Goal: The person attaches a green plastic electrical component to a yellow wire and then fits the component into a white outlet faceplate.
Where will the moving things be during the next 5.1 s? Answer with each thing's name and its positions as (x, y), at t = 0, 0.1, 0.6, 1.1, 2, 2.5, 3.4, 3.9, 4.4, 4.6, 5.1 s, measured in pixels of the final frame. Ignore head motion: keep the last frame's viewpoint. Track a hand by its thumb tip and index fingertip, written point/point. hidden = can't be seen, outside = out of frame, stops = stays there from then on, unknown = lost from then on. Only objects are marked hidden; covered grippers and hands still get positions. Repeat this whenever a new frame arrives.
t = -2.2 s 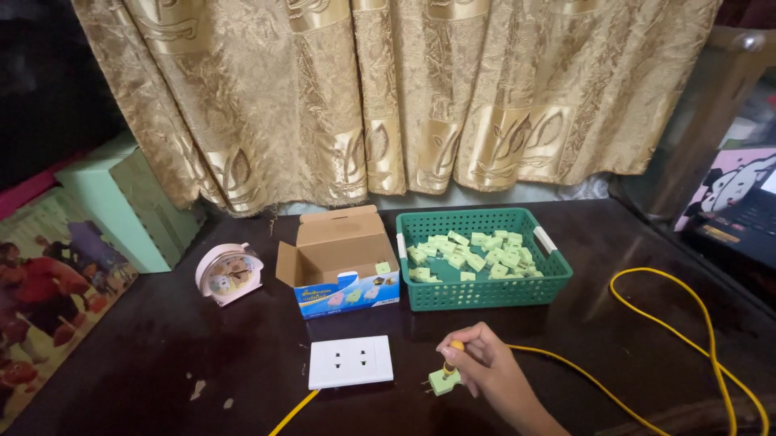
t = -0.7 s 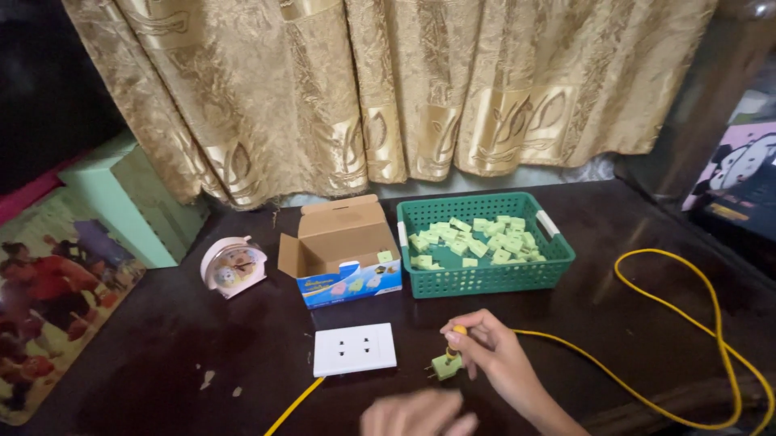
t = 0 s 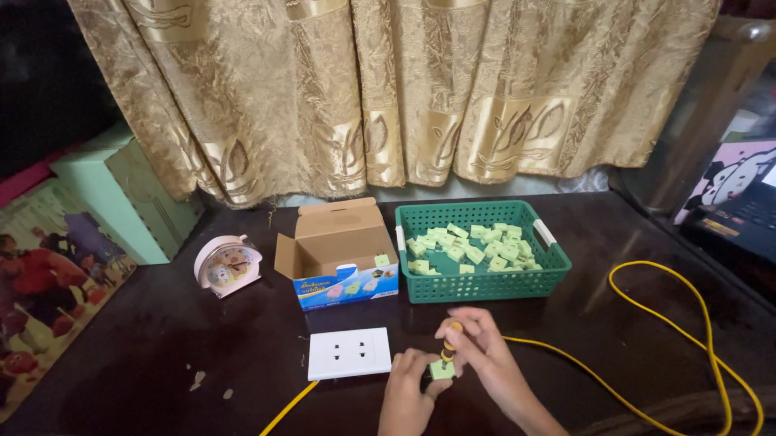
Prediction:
red and yellow screwdriver: (451, 342) (452, 345) (457, 343) (457, 340) (458, 343) (459, 342) (469, 339) (474, 351) (476, 354) (471, 352) (470, 346)
green plug base half: (441, 373) (443, 372) (446, 372) (446, 376) (446, 377) (446, 377) (444, 376) (452, 399) (447, 395) (447, 396) (445, 366)
green plug cover half: (441, 368) (443, 368) (446, 368) (447, 371) (448, 373) (446, 373) (446, 373) (453, 396) (447, 391) (449, 393) (445, 387)
left hand: (449, 381)/(441, 358) (449, 382)/(440, 359) (447, 383)/(443, 357) (450, 384)/(443, 359) (450, 386)/(442, 362) (450, 386)/(441, 362) (448, 385)/(439, 356) (457, 407)/(426, 346) (449, 403)/(429, 355) (452, 405)/(430, 357) (446, 374)/(437, 360)
right hand: (453, 331)/(451, 317) (449, 333)/(462, 332) (454, 329)/(469, 324) (470, 312)/(455, 305) (473, 319)/(451, 303) (474, 315)/(452, 302) (474, 319)/(458, 316) (490, 319)/(471, 324) (495, 325)/(476, 329) (491, 331)/(474, 330) (490, 335)/(474, 332)

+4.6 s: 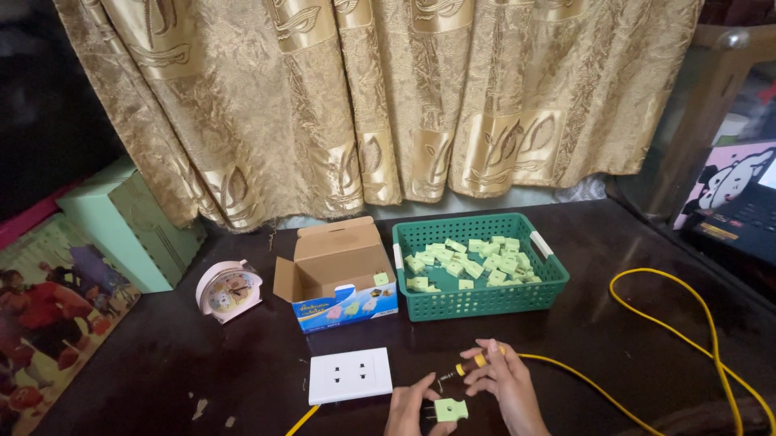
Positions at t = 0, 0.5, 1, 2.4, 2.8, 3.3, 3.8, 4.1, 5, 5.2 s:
red and yellow screwdriver: (472, 365) (471, 359) (472, 360) (473, 364) (466, 384) stops
green plug base half: (450, 412) (445, 380) (442, 393) stops
small metal screw: (440, 386) (438, 378) (436, 370) stops
brass plug pin: (430, 418) hidden hidden (420, 365) (425, 362) (425, 368) (424, 374) stops
left hand: (456, 420)/(432, 372) (447, 388)/(438, 374) (443, 398)/(424, 392) (411, 372)/(413, 378) (421, 371)/(420, 371) (425, 381)/(423, 368) (425, 387)/(425, 377) (426, 388)/(426, 379) (429, 392)/(429, 387) (429, 393)/(429, 386)
right hand: (491, 342)/(475, 343) (490, 347)/(475, 344) (491, 345)/(476, 344) (474, 363)/(467, 378) (456, 381)/(454, 387) (449, 385)/(446, 383) (449, 391)/(454, 374) (450, 391)/(454, 369) (451, 390)/(456, 379) (450, 391)/(459, 384)

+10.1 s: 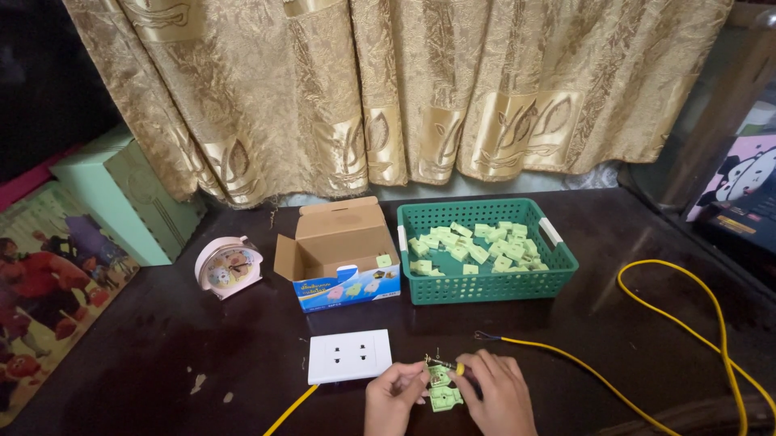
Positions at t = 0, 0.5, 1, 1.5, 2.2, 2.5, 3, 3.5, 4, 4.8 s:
brass plug pin: hidden hidden hidden hidden (431, 382) (431, 382) (431, 382) (431, 382) (426, 367) (420, 365)
left hand: (428, 377)/(429, 369) (428, 376)/(429, 369) (429, 377)/(430, 369) (428, 377)/(430, 369) (426, 376)/(428, 369) (411, 378)/(415, 375) (422, 378)/(421, 380) (421, 382)/(422, 385) (415, 374)/(417, 380) (420, 378)/(421, 371)

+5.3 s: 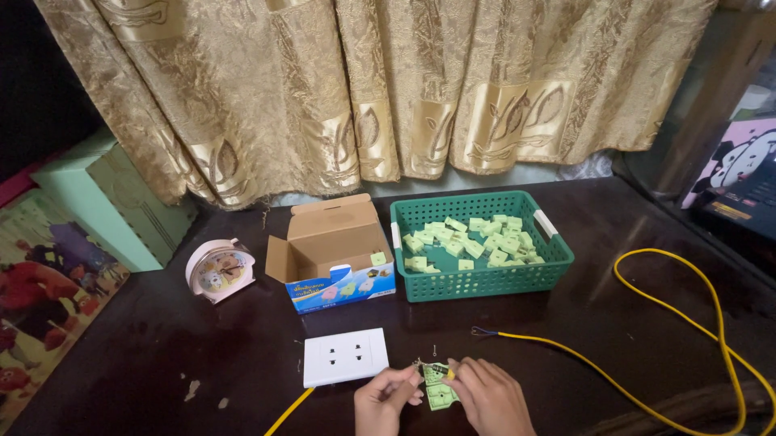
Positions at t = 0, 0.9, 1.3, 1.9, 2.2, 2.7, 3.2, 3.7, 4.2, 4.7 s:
right hand: (443, 380)/(455, 376) (445, 374)/(448, 350) (443, 375)/(453, 367) (443, 375)/(450, 359) (447, 373)/(457, 366) (450, 375)/(453, 359) stops

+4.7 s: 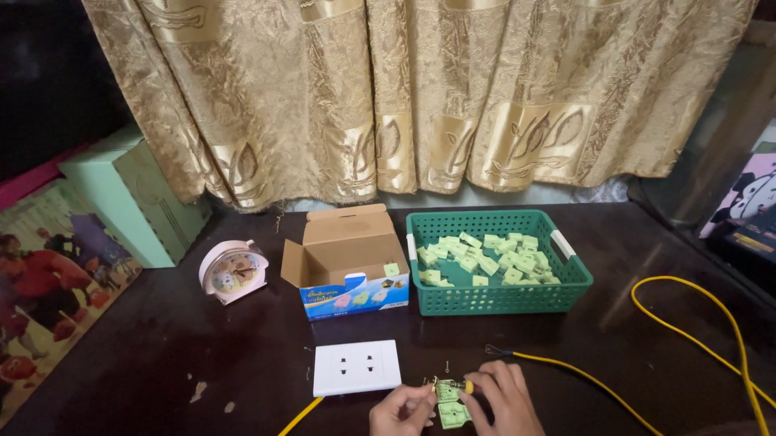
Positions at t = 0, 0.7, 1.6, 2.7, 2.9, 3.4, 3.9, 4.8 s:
red and yellow screwdriver: (473, 388) (474, 390) (471, 384) (473, 386) (502, 366) (533, 340) (541, 345) (541, 345)
yellow electrical wire: (735, 322) (735, 322) (735, 322) (735, 322) (735, 322) (735, 322) (734, 331) (729, 338)
left hand: (434, 395)/(435, 393) (430, 396)/(437, 389) (429, 396)/(432, 389) (431, 399)/(434, 395) (429, 398)/(430, 392) (426, 398)/(428, 389) (425, 396)/(427, 392) (421, 397)/(417, 380)
right hand: (461, 394)/(465, 377) (462, 390)/(470, 382) (463, 390)/(464, 374) (468, 396)/(466, 378) (498, 370)/(495, 357) (521, 348)/(527, 327) (499, 371)/(496, 374) (482, 389)/(480, 383)

